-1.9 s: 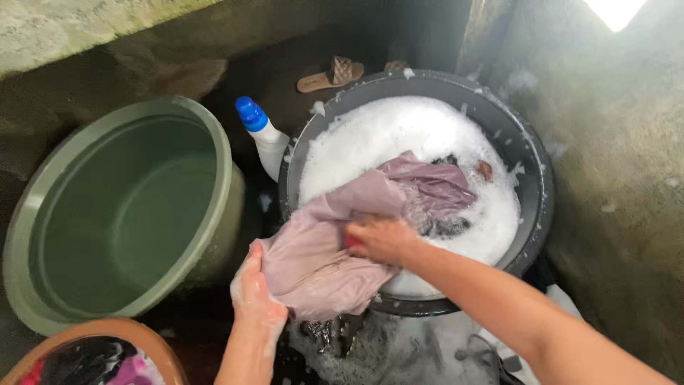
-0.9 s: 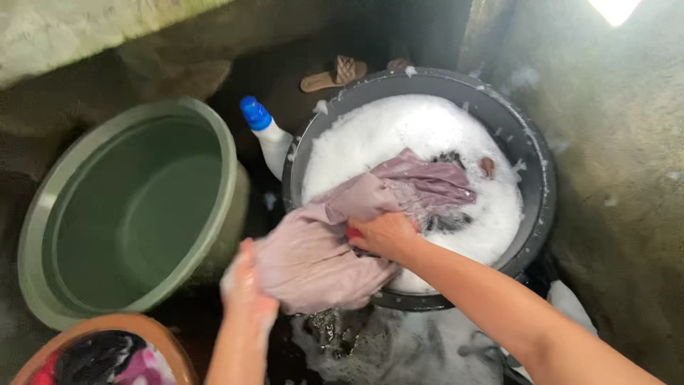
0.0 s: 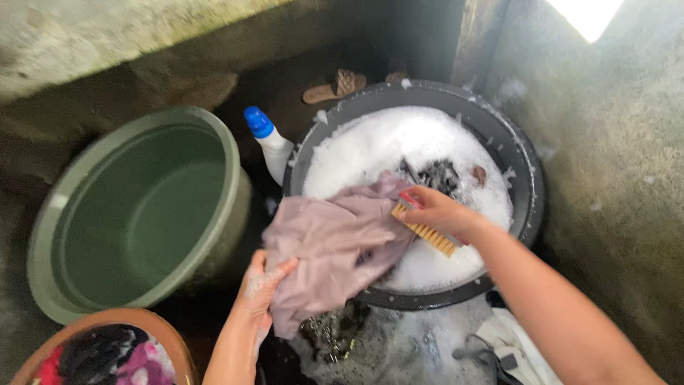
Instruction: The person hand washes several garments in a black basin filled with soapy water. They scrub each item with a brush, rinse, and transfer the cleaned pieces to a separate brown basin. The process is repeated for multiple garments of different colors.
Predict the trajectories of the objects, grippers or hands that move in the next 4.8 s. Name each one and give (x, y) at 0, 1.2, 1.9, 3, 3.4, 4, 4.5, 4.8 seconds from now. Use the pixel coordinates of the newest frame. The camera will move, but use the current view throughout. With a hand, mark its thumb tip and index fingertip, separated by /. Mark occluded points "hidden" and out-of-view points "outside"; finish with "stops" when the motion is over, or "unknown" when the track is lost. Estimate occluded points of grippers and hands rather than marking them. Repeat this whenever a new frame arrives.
dusty pink garment: (337, 246) (361, 229) (334, 239) (397, 221) (400, 228) (356, 192) (346, 229) (345, 239)
red scrub brush with yellow bristles: (422, 225) (288, 263) (334, 225) (537, 199) (433, 193) (449, 166) (441, 193) (404, 214)
left hand: (280, 258)/(275, 250) (274, 261)/(288, 259) (257, 261)/(273, 257) (326, 206)/(315, 212) (385, 215)/(349, 216) (277, 153)/(286, 150) (305, 198)/(293, 188) (317, 245)/(313, 238)
right hand: (391, 207)/(398, 185) (306, 245)/(309, 228) (310, 244)/(315, 222) (501, 180)/(509, 161) (411, 194)/(423, 168) (422, 145)/(435, 120) (403, 186)/(400, 151) (391, 221)/(402, 178)

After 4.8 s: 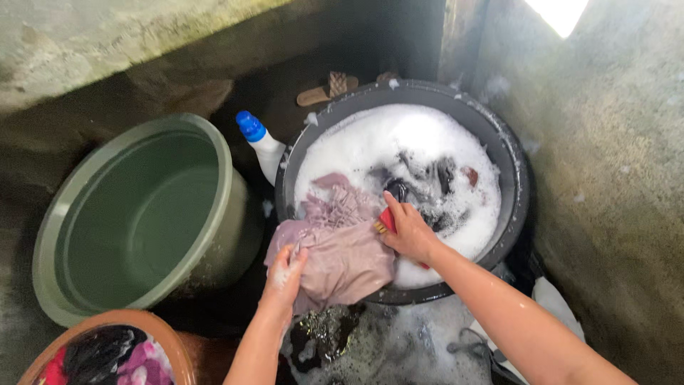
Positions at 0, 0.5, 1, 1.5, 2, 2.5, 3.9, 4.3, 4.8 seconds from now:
dusty pink garment: (333, 248) (352, 238) (349, 226) (326, 243) (322, 246) (319, 248) (306, 264) (317, 251) (367, 217)
red scrub brush with yellow bristles: (389, 222) (270, 280) (273, 263) (329, 255) (335, 228) (329, 233) (341, 231) (396, 195) (280, 254)
left hand: (306, 255)/(303, 248) (286, 237)/(299, 239) (267, 244)/(288, 246) (254, 242)/(276, 243) (248, 251)/(270, 249) (244, 248)/(264, 245) (218, 264)/(241, 261) (237, 249)/(251, 240) (283, 256)/(296, 254)
right hand: (376, 230)/(385, 188) (308, 264)/(310, 234) (284, 280)/(286, 256) (306, 272)/(310, 255) (313, 249)/(314, 233) (318, 251)/(309, 240) (318, 228)/(328, 221) (378, 184)/(388, 171) (321, 224)/(314, 227)

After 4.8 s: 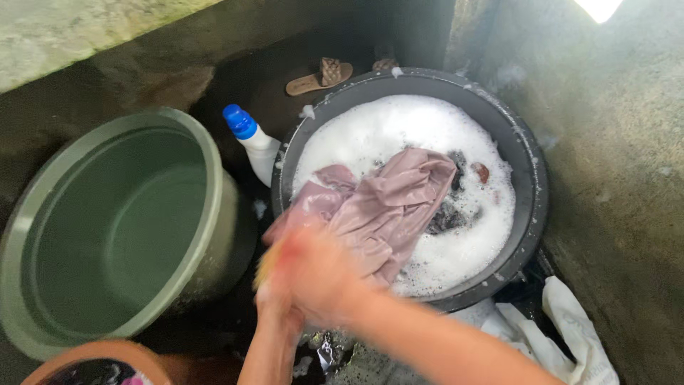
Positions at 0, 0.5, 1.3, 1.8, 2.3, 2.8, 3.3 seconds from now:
dusty pink garment: (369, 214) (364, 225) (357, 227) (353, 230) (368, 236) (343, 240) (322, 245)
red scrub brush with yellow bristles: (278, 262) (269, 313) (447, 203) (447, 209) (276, 267) (237, 295) (378, 235)
left hand: (280, 260)/(293, 257) (255, 265)/(276, 259) (347, 239)/(344, 238) (307, 199)/(298, 201) (272, 248)/(285, 253) (239, 254)/(263, 251) (272, 257)/(272, 253)
right hand: (323, 228)/(314, 229) (299, 267)/(300, 247) (462, 171)/(434, 180) (435, 182)/(433, 176) (310, 265)/(298, 244) (300, 266)/(281, 239) (362, 231)/(367, 201)

